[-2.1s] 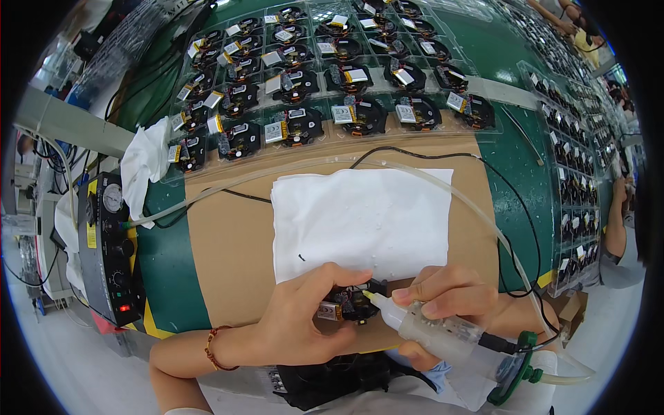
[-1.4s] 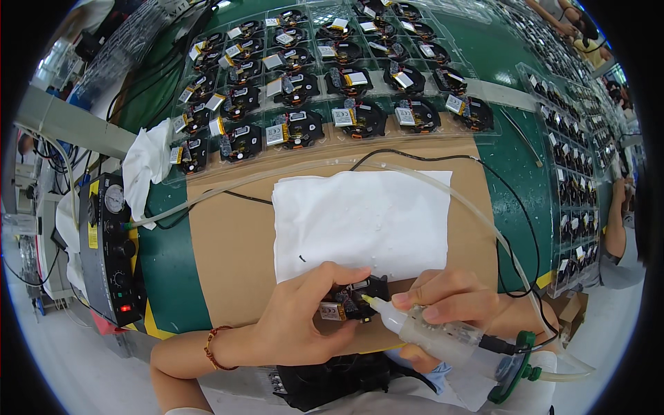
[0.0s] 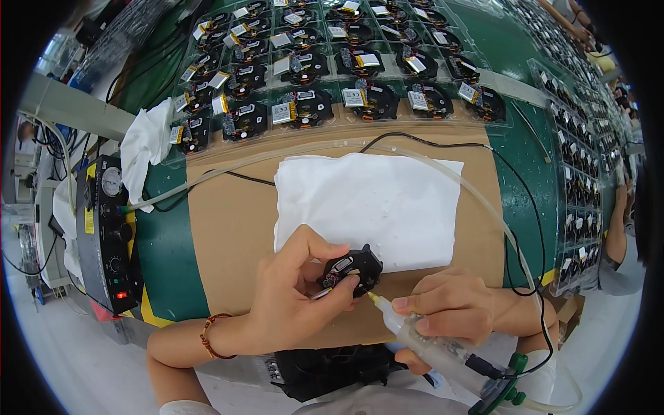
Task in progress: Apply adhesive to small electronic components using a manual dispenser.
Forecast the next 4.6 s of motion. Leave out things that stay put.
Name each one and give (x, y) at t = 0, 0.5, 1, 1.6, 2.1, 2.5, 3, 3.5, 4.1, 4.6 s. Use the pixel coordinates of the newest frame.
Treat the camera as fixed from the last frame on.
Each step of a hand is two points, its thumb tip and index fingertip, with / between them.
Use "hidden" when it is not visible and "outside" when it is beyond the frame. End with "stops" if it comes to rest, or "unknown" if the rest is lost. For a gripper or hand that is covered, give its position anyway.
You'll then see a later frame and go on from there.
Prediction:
glue dispenser syringe with green cap: hidden (443, 353) (442, 353) (441, 352) (443, 351) (444, 351) (443, 352) (445, 351) (448, 339) (442, 339)

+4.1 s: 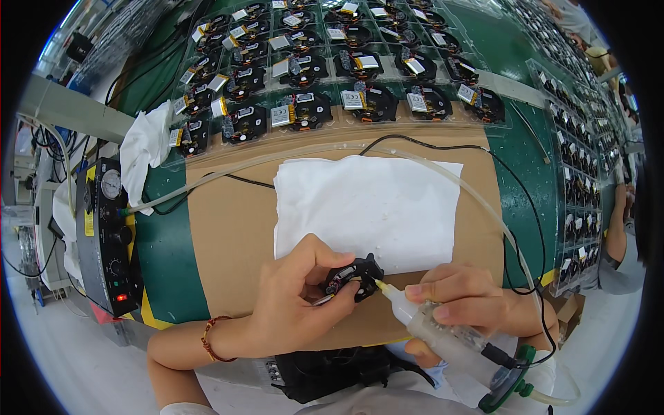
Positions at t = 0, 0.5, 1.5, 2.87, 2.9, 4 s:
glue dispenser syringe with green cap: (448, 340) (442, 340) (444, 338) (473, 289) (467, 294) (448, 283)
black round watch housing with battery: (354, 278) (354, 278) (353, 278) (323, 56) (313, 34) hidden
black round watch housing with battery: hidden hidden hidden outside outside (368, 3)
left hand: (355, 286)/(343, 262) (354, 285)/(340, 262) (351, 285)/(339, 262) (338, 100)/(326, 31) (336, 65)/(322, 13) outside
right hand: (400, 351)/(434, 310) (393, 349)/(420, 312) (395, 350)/(425, 308) (413, 288)/(467, 255) (408, 291)/(459, 261) (391, 285)/(440, 248)

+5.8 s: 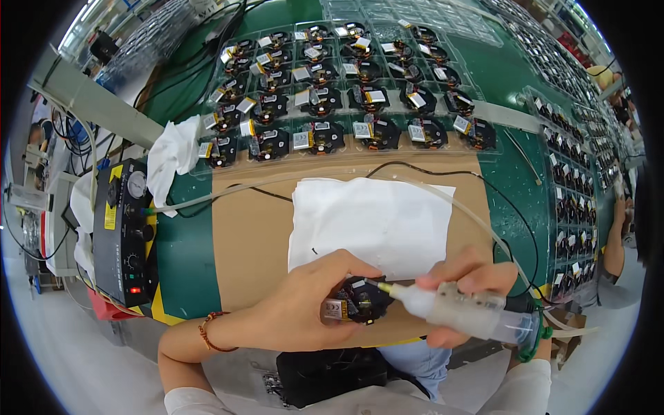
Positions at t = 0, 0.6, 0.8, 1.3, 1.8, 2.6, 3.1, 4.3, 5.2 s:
glue dispenser syringe with green cap: (467, 313) (429, 333) (419, 337) (413, 356) (412, 355) (406, 359) (405, 359) (409, 358) (418, 351)
black round watch housing with battery: (363, 299) (363, 290) (365, 288) (370, 285) (371, 287) (370, 285) hidden (370, 285) (368, 288)
right hand: (421, 334)/(468, 270) (385, 352)/(410, 312) (378, 346)/(402, 316) (375, 354)/(398, 336) (376, 353)/(400, 336) (369, 352)/(397, 341) (370, 354)/(396, 343) (371, 356)/(399, 339) (379, 349)/(406, 328)

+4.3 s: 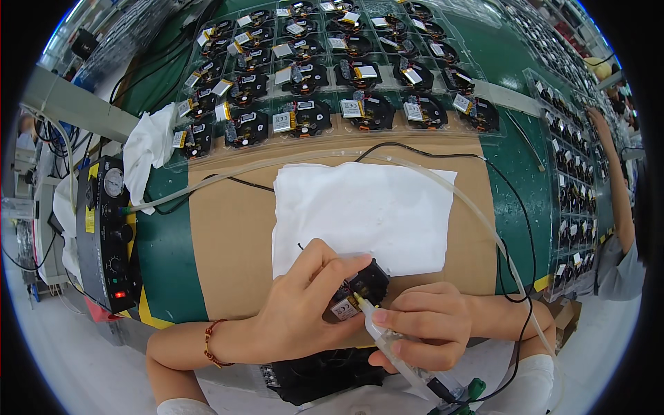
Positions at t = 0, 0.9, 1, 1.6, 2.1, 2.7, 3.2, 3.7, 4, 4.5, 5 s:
glue dispenser syringe with green cap: (410, 363) (419, 357) (420, 356) (428, 353) (429, 351) (434, 348) (430, 353) (434, 347) stops
black round watch housing with battery: (364, 284) (362, 288) (363, 288) (360, 291) (360, 292) stops
left hand: (359, 309)/(370, 258) (357, 312)/(373, 263) (356, 312)/(372, 263) (350, 313)/(371, 265) (349, 316)/(369, 265) (349, 317)/(368, 264) (350, 319)/(370, 265) (349, 318)/(369, 266) (348, 318)/(370, 266) (348, 315)/(374, 271) (348, 315)/(374, 271)
right hand: (368, 360)/(399, 345) (376, 353)/(406, 334) (376, 353)/(407, 333) (381, 351)/(411, 328) (381, 348)/(412, 323) (386, 349)/(418, 322) (382, 349)/(413, 326) (386, 348)/(415, 321) stops

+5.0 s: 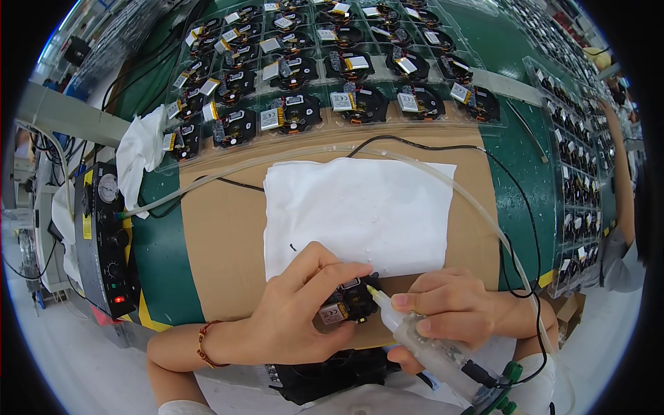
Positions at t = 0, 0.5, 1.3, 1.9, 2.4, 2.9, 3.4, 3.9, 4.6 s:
glue dispenser syringe with green cap: (437, 350) (436, 348) (452, 323) (463, 324) (458, 322) (459, 330) (450, 339) (463, 332) (433, 353)
black round watch housing with battery: (355, 298) (356, 300) (355, 304) (361, 305) (354, 303) (353, 302) (352, 297) (340, 278) (340, 279)
left hand: (345, 316)/(370, 271) (345, 318)/(371, 274) (340, 316)/(374, 278) (346, 318)/(375, 281) (340, 316)/(370, 277) (343, 318)/(370, 277) (344, 319)/(363, 273) (349, 291)/(343, 249) (344, 283)/(341, 254)
right hand: (385, 353)/(416, 326) (385, 353)/(415, 324) (389, 346)/(427, 286) (392, 349)/(430, 287) (392, 346)/(430, 285) (395, 351)/(427, 296) (397, 349)/(420, 315) (414, 361)/(454, 308) (383, 359)/(406, 326)

